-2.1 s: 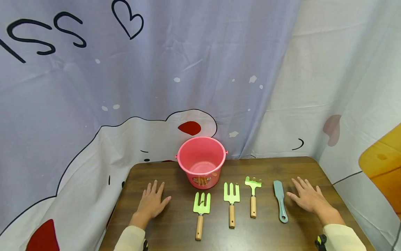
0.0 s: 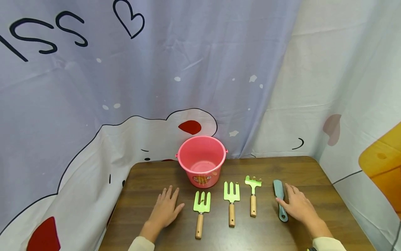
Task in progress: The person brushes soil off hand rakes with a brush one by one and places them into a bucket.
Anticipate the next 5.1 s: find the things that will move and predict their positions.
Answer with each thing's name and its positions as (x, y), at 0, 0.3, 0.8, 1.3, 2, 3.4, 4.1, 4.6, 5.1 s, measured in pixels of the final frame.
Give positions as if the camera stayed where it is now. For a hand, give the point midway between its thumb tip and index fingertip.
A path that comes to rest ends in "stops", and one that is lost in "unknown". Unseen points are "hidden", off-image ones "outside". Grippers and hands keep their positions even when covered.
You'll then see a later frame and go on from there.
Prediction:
gray-blue cleaning brush: (281, 198) (281, 198) (280, 199) (281, 198) (280, 194) (276, 190) stops
left hand: (181, 194) (185, 196) (189, 197) (191, 200) (190, 200) (197, 210) (199, 217) (196, 216) (199, 214)

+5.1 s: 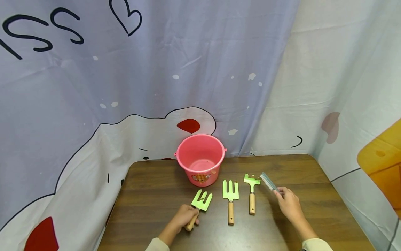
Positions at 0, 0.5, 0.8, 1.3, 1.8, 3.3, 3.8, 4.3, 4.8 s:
gray-blue cleaning brush: (275, 189) (273, 190) (271, 190) (265, 187) (259, 187) (247, 186) (249, 182) (251, 176) (253, 173)
green hand fork with wooden handle: (197, 210) (202, 211) (206, 207) (215, 201) (222, 194) (231, 189) stops
left hand: (199, 213) (202, 214) (206, 211) (215, 205) (223, 198) (232, 192) stops
right hand: (274, 189) (272, 191) (270, 190) (264, 188) (258, 188) (246, 186) (247, 181) (249, 176) (251, 173)

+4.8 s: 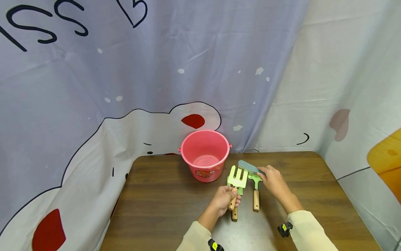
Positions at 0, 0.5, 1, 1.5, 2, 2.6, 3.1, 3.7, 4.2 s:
gray-blue cleaning brush: (258, 170) (259, 170) (252, 180) (251, 185) (253, 179) (256, 171) (258, 167) (256, 172) (248, 182)
right hand: (256, 170) (258, 169) (253, 180) (251, 184) (254, 179) (256, 171) (258, 167) (256, 172) (249, 182)

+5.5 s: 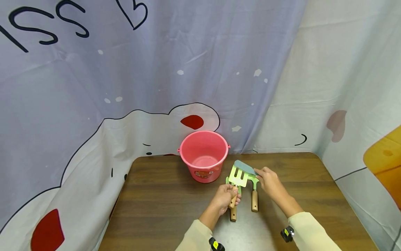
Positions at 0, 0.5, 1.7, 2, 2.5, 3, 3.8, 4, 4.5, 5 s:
gray-blue cleaning brush: (254, 172) (256, 169) (263, 170) (263, 171) (260, 176) (255, 182) (253, 182) (255, 179) (256, 173) (258, 171)
right hand: (254, 171) (256, 168) (263, 170) (263, 172) (260, 176) (256, 183) (253, 181) (254, 178) (256, 172) (259, 171)

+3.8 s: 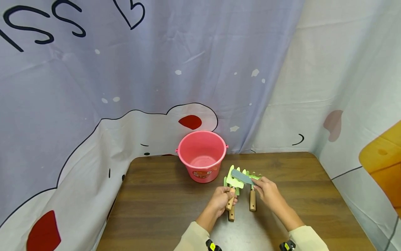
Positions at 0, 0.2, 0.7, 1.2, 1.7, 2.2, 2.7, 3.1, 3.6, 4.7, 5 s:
gray-blue cleaning brush: (251, 181) (252, 178) (254, 172) (256, 170) (248, 182) (251, 179) (251, 172) (253, 167) (257, 172) (258, 168) (265, 170)
right hand: (251, 181) (252, 178) (254, 172) (257, 170) (249, 182) (251, 178) (251, 172) (253, 167) (258, 172) (259, 169) (265, 172)

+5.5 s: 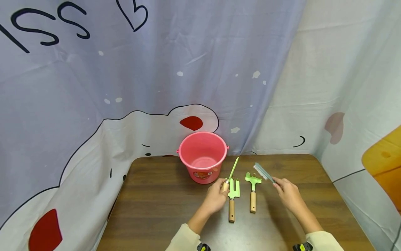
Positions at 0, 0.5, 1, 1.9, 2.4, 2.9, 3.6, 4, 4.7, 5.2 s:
gray-blue cleaning brush: (270, 178) (270, 182) (271, 186) (271, 188) (271, 189) stops
green hand fork with wooden handle: (229, 180) (221, 171) (207, 162) (195, 154) (196, 152) (198, 156) (200, 157) (201, 158) (203, 160) (204, 160)
left hand: (228, 185) (219, 176) (205, 166) (193, 159) (195, 154) (198, 152) (201, 154) (202, 152) (203, 151) (203, 147)
right hand: (271, 180) (270, 183) (273, 188) (272, 189) stops

